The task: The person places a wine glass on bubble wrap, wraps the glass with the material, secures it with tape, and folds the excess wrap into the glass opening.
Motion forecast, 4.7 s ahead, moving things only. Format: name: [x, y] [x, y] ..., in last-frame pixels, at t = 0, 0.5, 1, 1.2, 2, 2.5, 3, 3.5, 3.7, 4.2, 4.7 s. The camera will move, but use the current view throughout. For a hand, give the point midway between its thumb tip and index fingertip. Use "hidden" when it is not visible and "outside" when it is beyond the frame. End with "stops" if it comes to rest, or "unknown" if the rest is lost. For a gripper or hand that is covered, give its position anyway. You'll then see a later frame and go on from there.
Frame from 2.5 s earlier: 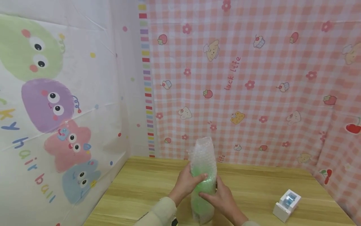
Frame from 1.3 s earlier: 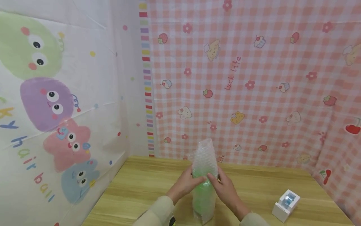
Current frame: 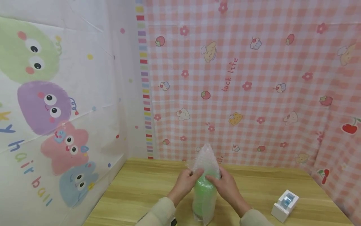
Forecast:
left hand: [198, 172] [197, 162] [194, 161] [190, 160] [198, 164] [201, 169] [199, 170] [203, 170] stops

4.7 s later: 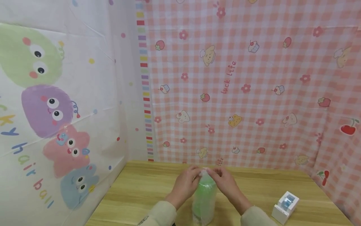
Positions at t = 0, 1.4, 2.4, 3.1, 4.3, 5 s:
left hand: [201, 170] [200, 174] [199, 177] [198, 178] [200, 175] [198, 168]
right hand: [208, 166] [206, 171] [207, 175] [208, 178] [207, 177] [205, 171]

